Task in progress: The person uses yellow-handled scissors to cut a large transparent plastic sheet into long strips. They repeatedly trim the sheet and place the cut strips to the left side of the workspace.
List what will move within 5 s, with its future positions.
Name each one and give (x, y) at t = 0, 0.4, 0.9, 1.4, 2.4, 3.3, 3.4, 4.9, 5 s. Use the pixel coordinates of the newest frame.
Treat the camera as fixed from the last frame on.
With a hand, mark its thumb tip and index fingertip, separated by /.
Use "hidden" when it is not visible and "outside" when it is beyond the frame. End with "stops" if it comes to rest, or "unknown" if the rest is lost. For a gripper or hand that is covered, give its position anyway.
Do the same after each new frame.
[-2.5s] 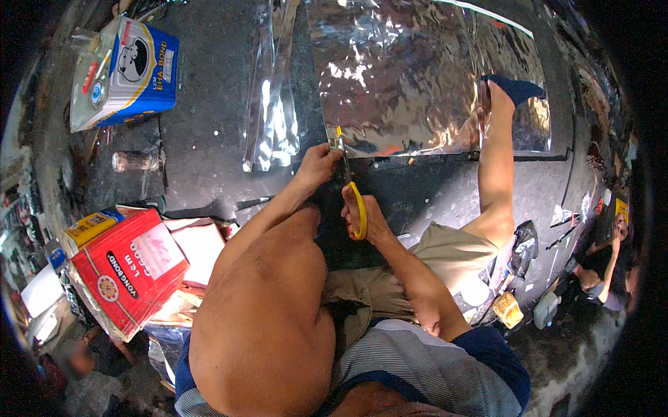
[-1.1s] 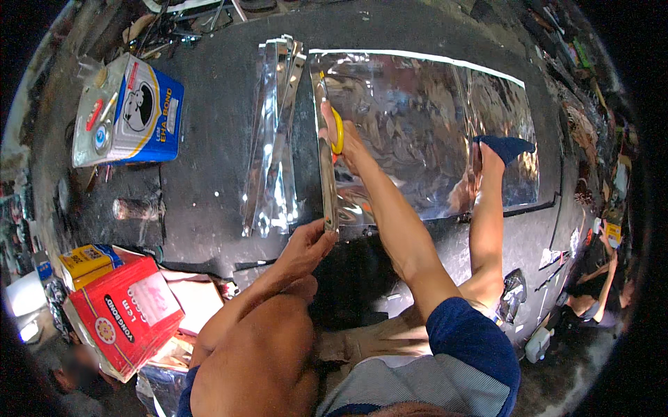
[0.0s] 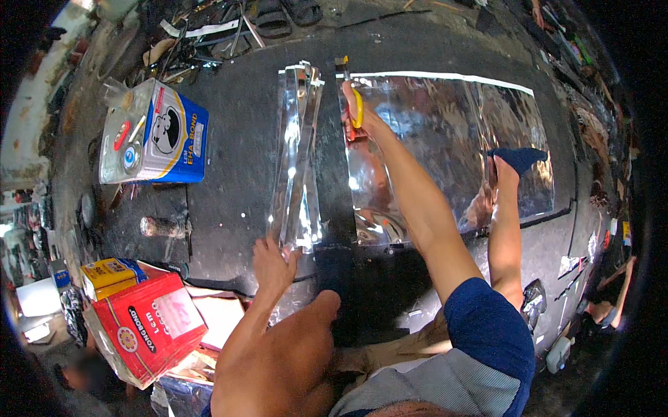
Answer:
yellow and red handled scissors: (350, 94) (396, 236) (376, 288) (379, 273) (374, 251) (355, 128) (351, 122) (393, 292) (388, 291)
large shiny plastic sheet: (449, 156) (444, 161) (453, 170) (452, 167) (446, 160) (446, 153) (446, 153) (455, 161) (458, 162)
shiny plastic strip: hidden hidden hidden hidden (361, 221) (358, 184) (355, 180) (302, 161) (302, 161)
left hand: (291, 248)/(281, 239) (351, 215)/(342, 211) (359, 217)/(358, 220) (369, 228)/(366, 240) (368, 235)/(370, 240) (371, 253)/(370, 262) (369, 253)/(369, 262) (370, 217)/(369, 221) (371, 217)/(370, 221)
right hand: (348, 85)/(343, 118) (406, 229)/(389, 257) (386, 290)/(370, 312) (385, 273)/(375, 296) (376, 249)/(374, 276) (355, 125)/(349, 148) (350, 117)/(347, 142) (404, 294)/(387, 316) (399, 296)/(383, 316)

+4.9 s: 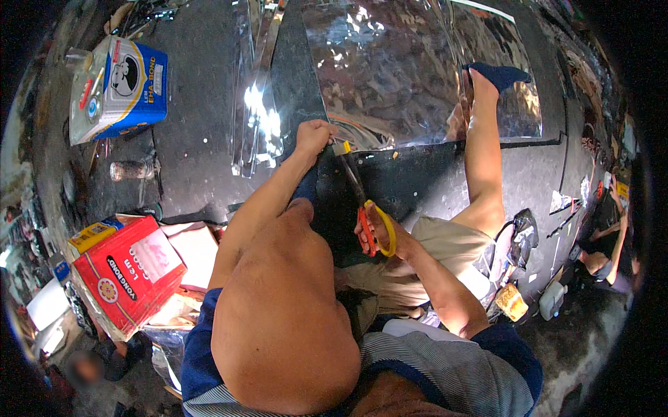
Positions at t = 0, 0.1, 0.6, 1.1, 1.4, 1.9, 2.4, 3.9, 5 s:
yellow and red handled scissors: (364, 202) (359, 203) (360, 182) (356, 179) (356, 176) (342, 126) (326, 57) (385, 144) (346, 185)
shiny plastic strip: hidden hidden hidden hidden hidden (329, 110) (327, 96) (267, 80) (267, 80)
left hand: (337, 128)/(336, 132) (338, 128)/(337, 132) (344, 136)/(343, 146) (346, 146)/(346, 154) (346, 146)/(345, 153) (343, 141)/(346, 150) (343, 150)/(339, 161) (350, 121)/(348, 123) (325, 123)/(322, 133)
right hand: (375, 202)/(361, 232) (369, 205)/(357, 232) (366, 181)/(357, 211) (359, 180)/(356, 209) (357, 176)/(358, 207) (339, 123)/(341, 152) (318, 71)/(322, 55) (404, 141)/(371, 173) (343, 186)/(342, 212)

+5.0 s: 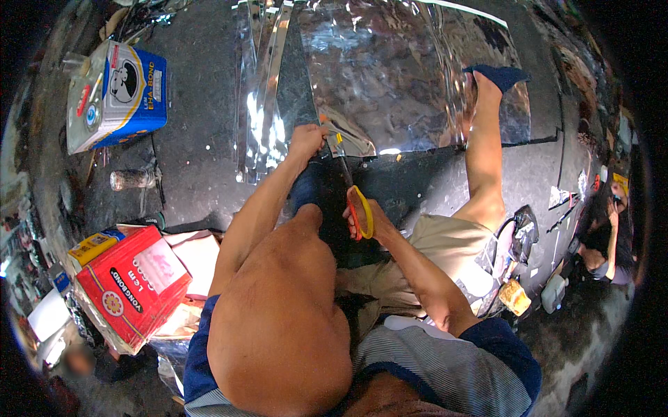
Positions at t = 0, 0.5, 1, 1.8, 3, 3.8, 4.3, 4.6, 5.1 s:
yellow and red handled scissors: (352, 190) (348, 185) (347, 185) (334, 116) (309, 8) (385, 156) (360, 206) (364, 193) (358, 183)
large shiny plastic sheet: (421, 73) (420, 75) (417, 75) (412, 63) (417, 51) (422, 72) stops
shiny plastic strip: hidden hidden hidden (322, 112) (309, 79) (273, 89) hidden hidden hidden
left hand: (328, 128)/(325, 138) (333, 150)/(334, 158) (336, 150)/(336, 160) (334, 144)/(340, 154) (320, 161)/(323, 172) (336, 139)/(332, 136) (338, 135)/(337, 138) (339, 131)/(337, 138) (346, 151)/(345, 159)
right hand: (350, 191)/(348, 216) (347, 187)/(346, 215) (344, 185)/(348, 215) (328, 113)/(333, 135) outside/(302, 34) (395, 152)/(377, 179) (368, 209)/(354, 235) (363, 193)/(359, 218) (362, 186)/(354, 213)

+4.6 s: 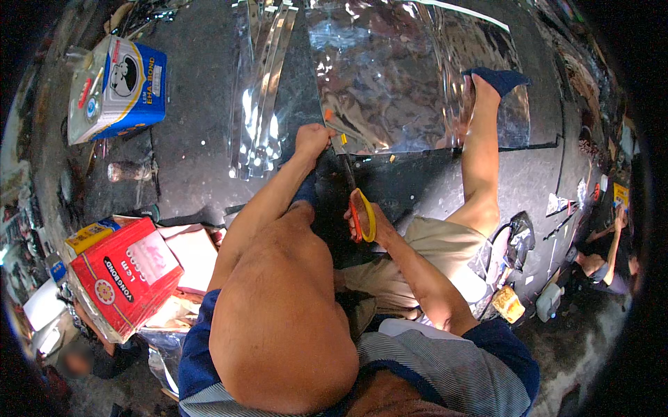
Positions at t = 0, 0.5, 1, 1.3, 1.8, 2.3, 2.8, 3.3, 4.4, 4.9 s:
yellow and red handled scissors: (355, 192) (349, 182) (349, 182) (345, 159) (337, 96) (322, 19) (319, 6) (366, 67) (361, 186) (358, 180)
shiny plastic strip: hidden hidden hidden (330, 129) (327, 104) (319, 71) (307, 70) (274, 78) hidden hidden
left hand: (334, 130)/(331, 136) (339, 149)/(338, 158) (339, 149)/(339, 157) (338, 147)/(340, 154) (341, 147)/(344, 152) (333, 158)/(335, 165) (309, 168)/(312, 171) (321, 141)/(309, 131) (349, 142)/(349, 150) (347, 147)/(351, 150)
right hand: (353, 192)/(350, 218) (352, 185)/(345, 212) (347, 184)/(350, 212) (345, 156)/(346, 189) (329, 94)/(335, 116) (315, 10)/(313, 39) outside/(315, 26) (371, 60)/(358, 93) (365, 185)/(358, 214) (361, 182)/(358, 212)

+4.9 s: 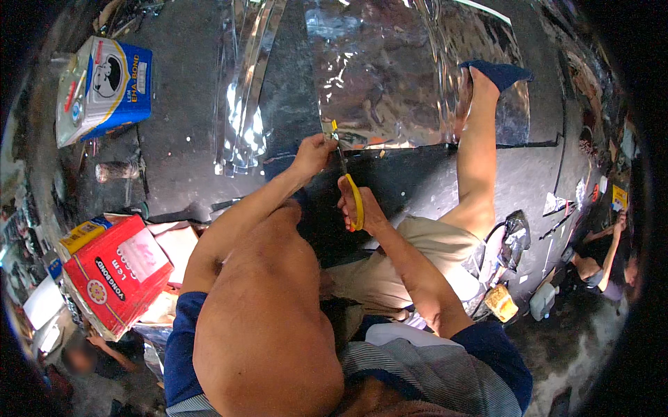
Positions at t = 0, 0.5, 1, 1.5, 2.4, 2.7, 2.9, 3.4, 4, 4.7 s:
yellow and red handled scissors: (345, 177) (343, 152) (331, 73) outside (372, 178) (362, 205) (359, 195) (359, 183) (357, 177) (354, 147)
large shiny plastic sheet: (420, 68) (419, 67) (420, 54) (420, 54) (423, 63) (427, 68) stops
shiny plastic strip: hidden (328, 122) (324, 93) (320, 65) hidden hidden hidden hidden hidden hidden
left hand: (335, 142)/(340, 144) (336, 141)/(339, 146) (337, 139)/(340, 147) (331, 164)/(331, 173) (333, 128)/(327, 126) (336, 129)/(333, 126) (334, 128)/(334, 126) (349, 137)/(345, 147) (347, 145)/(346, 153) (347, 143)/(350, 151)
right hand: (348, 180)/(345, 210) (340, 154)/(342, 185) (325, 71)/(329, 97) outside/(322, 11) (378, 174)/(366, 208) (370, 205)/(358, 235) (366, 190)/(355, 224) (361, 185)/(357, 210) (353, 187)/(352, 204) (349, 150)/(348, 174)

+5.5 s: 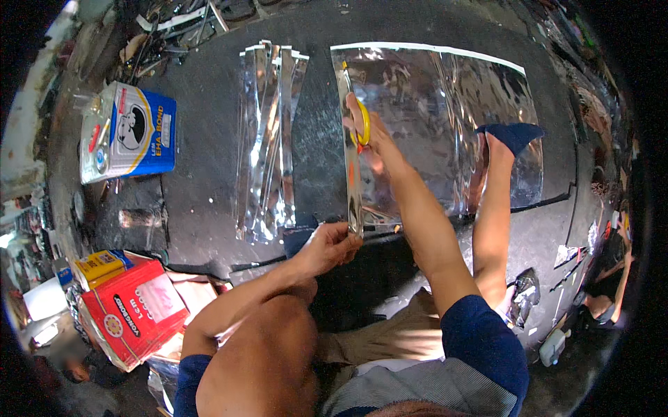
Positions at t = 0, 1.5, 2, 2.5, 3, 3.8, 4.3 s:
yellow and red handled scissors: (354, 103) (383, 195) (400, 219) (414, 243) (371, 244) (404, 260) (359, 260)
large shiny plastic sheet: (440, 129) (440, 129) (440, 129) (454, 128) (394, 86) (413, 103) (388, 123)
bunch of shiny plastic strips: (267, 142) (267, 142) (235, 145) (81, 297) stops
shiny plastic strip: (352, 162) (296, 121) hidden hidden hidden hidden hidden
left hand: (362, 237)/(357, 247) (320, 165)/(325, 135) (280, 135)/(272, 118) (381, 152)/(369, 147) (320, 128)/(326, 130) (322, 133)/(327, 131) (316, 178)/(311, 184)
right hand: (351, 98)/(349, 117) (394, 188)/(370, 211) (404, 222)/(384, 243) (415, 244)/(395, 264) (374, 256)/(361, 279) (399, 265)/(387, 279) (358, 265)/(352, 286)

